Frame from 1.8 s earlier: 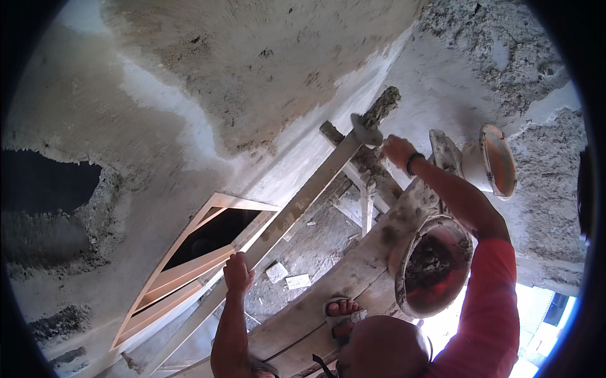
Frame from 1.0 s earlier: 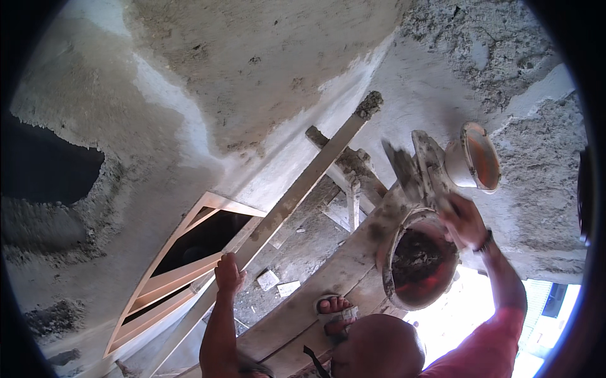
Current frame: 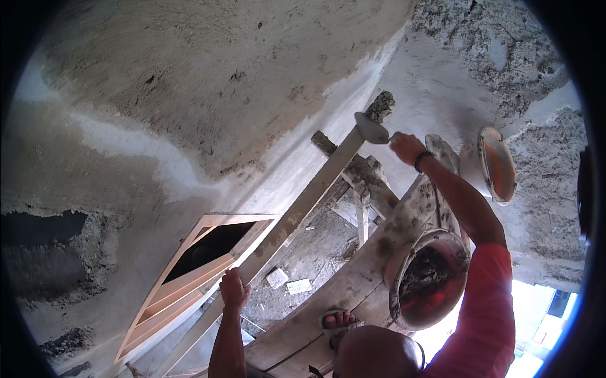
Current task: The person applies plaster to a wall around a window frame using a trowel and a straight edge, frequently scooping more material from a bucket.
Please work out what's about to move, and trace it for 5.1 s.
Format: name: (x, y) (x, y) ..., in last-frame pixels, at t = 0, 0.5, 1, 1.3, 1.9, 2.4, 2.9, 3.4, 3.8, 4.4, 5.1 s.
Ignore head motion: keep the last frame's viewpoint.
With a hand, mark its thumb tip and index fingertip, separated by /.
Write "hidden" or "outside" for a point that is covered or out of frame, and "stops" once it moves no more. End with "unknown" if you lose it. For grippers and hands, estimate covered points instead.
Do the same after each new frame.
long metal straight edge: (258, 261) (256, 261) (254, 262) (254, 258) (245, 273) (213, 312) (249, 282) (246, 252) (215, 222) (218, 237) (194, 229)
trowel with wooden handle: (379, 135) (396, 110) (461, 257) (492, 236) (440, 285) stops
left hand: (250, 285)/(238, 272) (250, 285)/(238, 272) (249, 283)/(237, 271) (247, 281)/(236, 268) (254, 277)/(242, 261) (192, 315)/(183, 328) (200, 331)/(193, 334) (157, 338)/(159, 330) (126, 332)/(127, 320) (133, 327)/(134, 317) (114, 334)/(115, 323)
right hand: (392, 148)/(396, 144) (406, 127)/(410, 121) (480, 273)/(468, 273) (504, 269)/(492, 265) (408, 292)/(399, 271) (261, 271)/(275, 267) (262, 268)/(261, 268) (255, 246)/(252, 242) (231, 212)/(223, 209) (232, 224)/(229, 225) (201, 225)/(200, 218)

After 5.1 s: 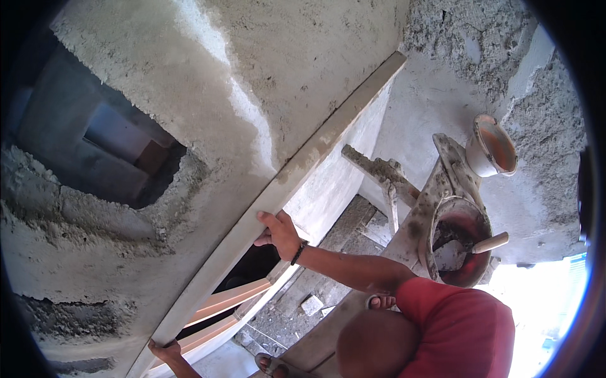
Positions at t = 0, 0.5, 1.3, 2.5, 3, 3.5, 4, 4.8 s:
long metal straight edge: (246, 232) (257, 257) (245, 249) (254, 200) (222, 177) (235, 169) (230, 177) (234, 204)
left hand: (149, 339)/(151, 329) (166, 341)/(168, 334) (154, 344)/(156, 336) (135, 340)/(137, 331) (119, 341)/(123, 333) (124, 337)/(126, 328) (123, 337)/(128, 330) (142, 335)/(139, 333)
right hand: (261, 214)/(258, 214) (262, 246)/(261, 250) (254, 233)/(251, 235) (297, 158)/(288, 166) (279, 124)/(276, 143) (286, 113)/(282, 134) (285, 123)/(284, 139) (272, 153)/(275, 168)

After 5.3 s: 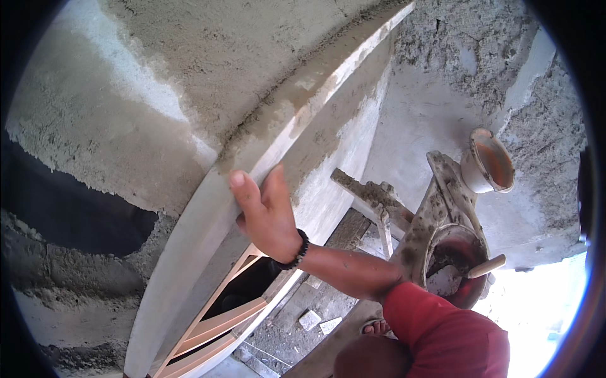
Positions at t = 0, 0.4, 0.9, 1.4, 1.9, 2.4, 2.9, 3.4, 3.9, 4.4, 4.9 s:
long metal straight edge: (201, 225) (227, 235) (199, 236) (202, 224) (176, 224) (216, 241) (203, 237) (190, 217) (197, 246) (197, 261) (124, 162)
left hand: (126, 371)/(127, 363) (134, 368)/(137, 359) (127, 366)/(132, 360) (129, 370)/(129, 361) (121, 369)/(120, 362) (133, 363)/(138, 356) (131, 369)/(135, 363) (121, 370)/(124, 363) (123, 371)/(125, 363) (130, 370)/(132, 362) (105, 372)/(99, 367)
right hand: (237, 179)/(248, 180) (247, 193)/(247, 190) (235, 191)/(237, 188) (234, 190)/(243, 184) (202, 175)/(216, 154) (242, 203)/(247, 197) (231, 205)/(242, 197) (225, 174)/(242, 167) (217, 209)/(234, 183) (227, 220)/(234, 200) (145, 86)/(181, 80)

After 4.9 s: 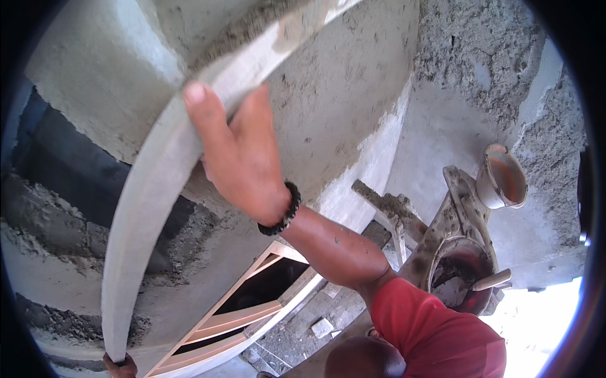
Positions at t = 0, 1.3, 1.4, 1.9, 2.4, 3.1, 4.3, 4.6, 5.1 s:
long metal straight edge: (163, 161) (212, 222) (175, 186) (220, 233) (183, 165) (229, 198) (241, 202) (264, 222) (279, 236)
left hand: (112, 351)/(106, 345) (123, 349)/(128, 343) (109, 352)/(113, 347) (146, 345)/(146, 343) (111, 342)/(112, 336) (137, 337)/(141, 330) (148, 340)/(149, 334) (157, 335)/(164, 327) (179, 337)/(184, 329)
right hand: (201, 107)/(225, 101) (237, 182)/(246, 168) (205, 133)/(221, 126) (253, 194)/(262, 188) (222, 81)/(227, 98) (275, 144)/(282, 155) (283, 150)/(287, 161) (301, 180)/(305, 188) (309, 206)/(308, 207)

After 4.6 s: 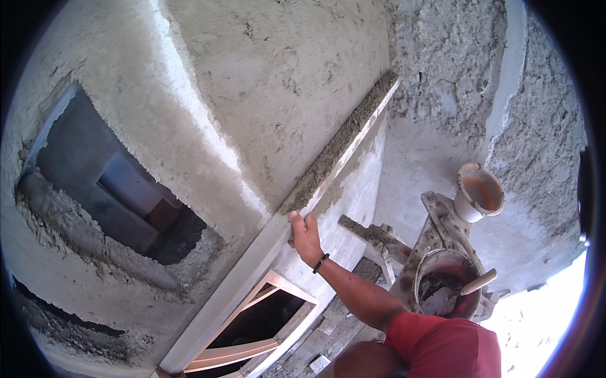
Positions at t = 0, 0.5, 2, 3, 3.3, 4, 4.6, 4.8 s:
long metal straight edge: (260, 253) (274, 267) (294, 336) (292, 324) (288, 324) (283, 333) (287, 333) (289, 333)
left hand: (155, 362)/(162, 355) (177, 366)/(182, 359) outside (286, 345)/(271, 334) (283, 342)/(273, 335) (281, 348)/(268, 339) (284, 348)/(271, 339) (286, 348)/(273, 340)
right hand: (293, 212)/(296, 220) (300, 238)/(300, 239) (318, 309)/(312, 314) (303, 332)/(306, 332) (299, 286)/(310, 284) (494, 232)/(493, 231) (469, 240)/(473, 236) (467, 261)/(471, 256)

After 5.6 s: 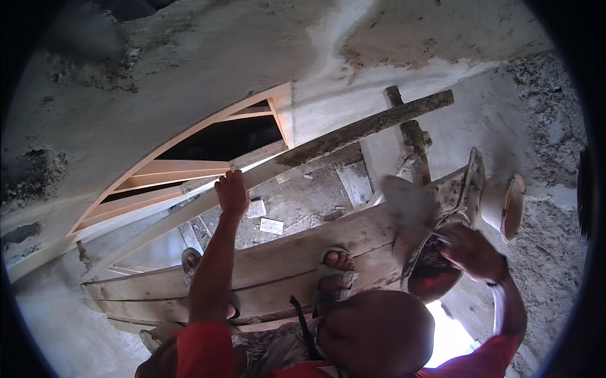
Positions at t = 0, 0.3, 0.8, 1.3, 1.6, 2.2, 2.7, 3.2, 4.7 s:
trowel with wooden handle: (421, 219) (289, 197) (338, 160) (383, 141) (396, 138) (476, 190) (486, 217) (322, 174) (484, 242)
right hand: (445, 258)/(445, 241) (303, 219)/(310, 217) (336, 180)/(341, 181) (380, 153)/(384, 156) (394, 153)/(398, 156) (480, 233)/(471, 224) (473, 263)/(475, 251) (330, 195)/(338, 196) (470, 272)/(473, 267)

